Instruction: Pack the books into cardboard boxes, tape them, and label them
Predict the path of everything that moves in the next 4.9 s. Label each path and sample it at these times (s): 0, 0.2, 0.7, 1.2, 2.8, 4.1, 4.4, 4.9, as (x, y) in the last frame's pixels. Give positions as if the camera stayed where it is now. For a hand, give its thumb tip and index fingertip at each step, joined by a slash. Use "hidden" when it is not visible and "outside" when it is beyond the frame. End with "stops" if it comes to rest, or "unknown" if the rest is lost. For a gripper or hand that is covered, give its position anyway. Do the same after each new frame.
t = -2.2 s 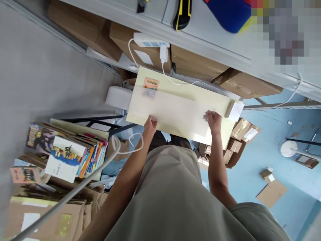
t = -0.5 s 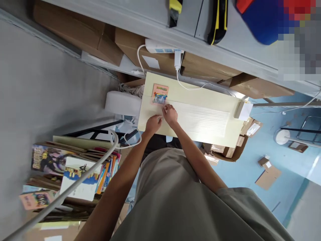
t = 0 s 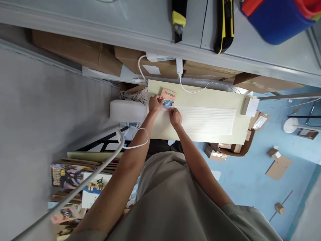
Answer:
translucent white foam sheet: (193, 120) (192, 121) (181, 119) (181, 119) (185, 119) (199, 117) (202, 117) (192, 117)
small pink book: (168, 98) (172, 103) (199, 116) (217, 121) (209, 118) (200, 118) (200, 118) (188, 116)
left hand: (163, 100)/(163, 98) (167, 103)/(168, 102) (199, 118)/(195, 117) (214, 123)/(214, 123) (213, 119)/(214, 120) (196, 122)/(198, 118) (199, 124)/(200, 119) (186, 121)/(188, 121)
right hand: (170, 112)/(170, 112) (168, 112)/(170, 112) (205, 125)/(203, 123) (223, 125)/(221, 127) (218, 122)/(218, 122) (207, 122)/(208, 119) (207, 121)/(209, 121) (197, 121)/(196, 118)

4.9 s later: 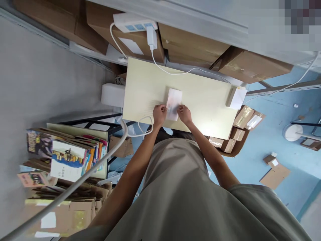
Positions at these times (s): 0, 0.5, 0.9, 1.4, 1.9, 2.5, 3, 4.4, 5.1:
translucent white foam sheet: (174, 104) (174, 107) (169, 113) (172, 105) (173, 102) (172, 100) (171, 101) (171, 104) (171, 104)
black and yellow striped utility knife: hidden outside outside (178, 69) (180, 109) (169, 97) (169, 98) (174, 120) outside
left hand: (166, 108)/(168, 108) (170, 93)/(174, 89) (163, 37)/(169, 36) (162, 110)/(163, 106) (165, 111)/(167, 107) (163, 89)/(162, 94) (164, 89)/(162, 91) (162, 92)/(163, 93) (149, 40)/(148, 52)
right hand: (178, 109)/(178, 107) (183, 95)/(183, 88) outside (177, 84)/(179, 75) (176, 113)/(180, 107) (169, 102)/(170, 92) (169, 101)/(170, 92) (175, 125)/(174, 114) outside

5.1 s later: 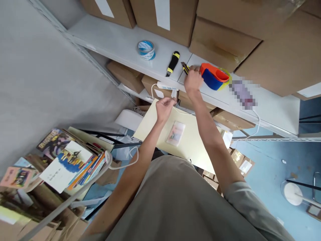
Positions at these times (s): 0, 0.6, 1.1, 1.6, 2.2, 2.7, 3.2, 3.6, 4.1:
translucent white foam sheet: (176, 133) (178, 133) (178, 135) (178, 137) (163, 132) (155, 124) (155, 134) (152, 130) (160, 124)
small pink book: (176, 134) (178, 134) (178, 135) (178, 138) (164, 133) (156, 125) (154, 134) (154, 130) (160, 125)
black and yellow striped utility knife: (187, 69) (192, 77) stops
left hand: (176, 97)/(174, 101) (174, 142)/(175, 137) (175, 141)/(175, 136) unknown
right hand: (190, 67)/(192, 70) (181, 135)/(183, 134) unknown

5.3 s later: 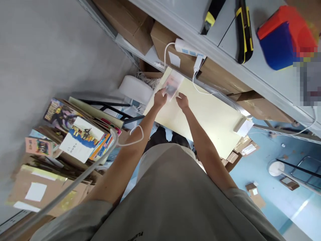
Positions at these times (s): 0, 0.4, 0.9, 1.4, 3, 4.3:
cardboard box with white label: (43, 192) (43, 192) (43, 192) (43, 196) (28, 207) (137, 155)
left hand: (166, 94)/(167, 90) (150, 122)/(151, 120) (107, 150)/(110, 146) (70, 195)/(63, 194) (65, 206)/(64, 207) (124, 180)/(115, 173)
right hand: (177, 99)/(177, 94) (164, 118)/(161, 116) (122, 133)/(120, 129) (80, 178)/(84, 175) (36, 217)/(33, 214) (186, 157)/(188, 141)

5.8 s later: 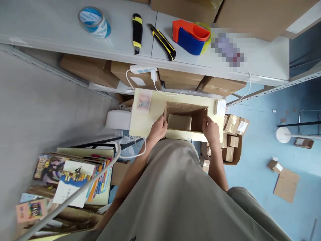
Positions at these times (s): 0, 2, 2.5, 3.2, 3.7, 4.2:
left hand: (165, 121)/(167, 114) (168, 116)/(170, 116) (169, 110)/(168, 112) (169, 111)/(168, 109) (169, 91)/(168, 81) (180, 83)/(182, 100)
right hand: (204, 119)/(203, 119) (203, 118)/(191, 119) (197, 111)/(194, 113) (197, 112)/(198, 113) (194, 84)/(193, 77) (184, 39)/(191, 31)

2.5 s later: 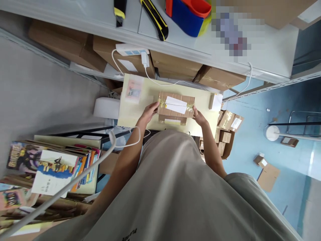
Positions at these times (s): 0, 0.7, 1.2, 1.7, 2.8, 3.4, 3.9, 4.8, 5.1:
blue and orange tape dispenser: (189, 15) (189, 15) (189, 15) (188, 8) (169, 107) (176, 112) (175, 114) (170, 120) (170, 116)
left hand: (160, 102)/(160, 104) (161, 103)/(160, 101) (159, 80)/(158, 68) (167, 70)/(172, 92) (167, 120)/(164, 113) (171, 123)/(169, 119) (164, 108)/(163, 101) (159, 108)/(157, 111) (157, 104)/(158, 110)
right hand: (191, 105)/(189, 107) (191, 107)/(192, 107) (188, 74)/(187, 66) (180, 16)/(189, 7) unknown

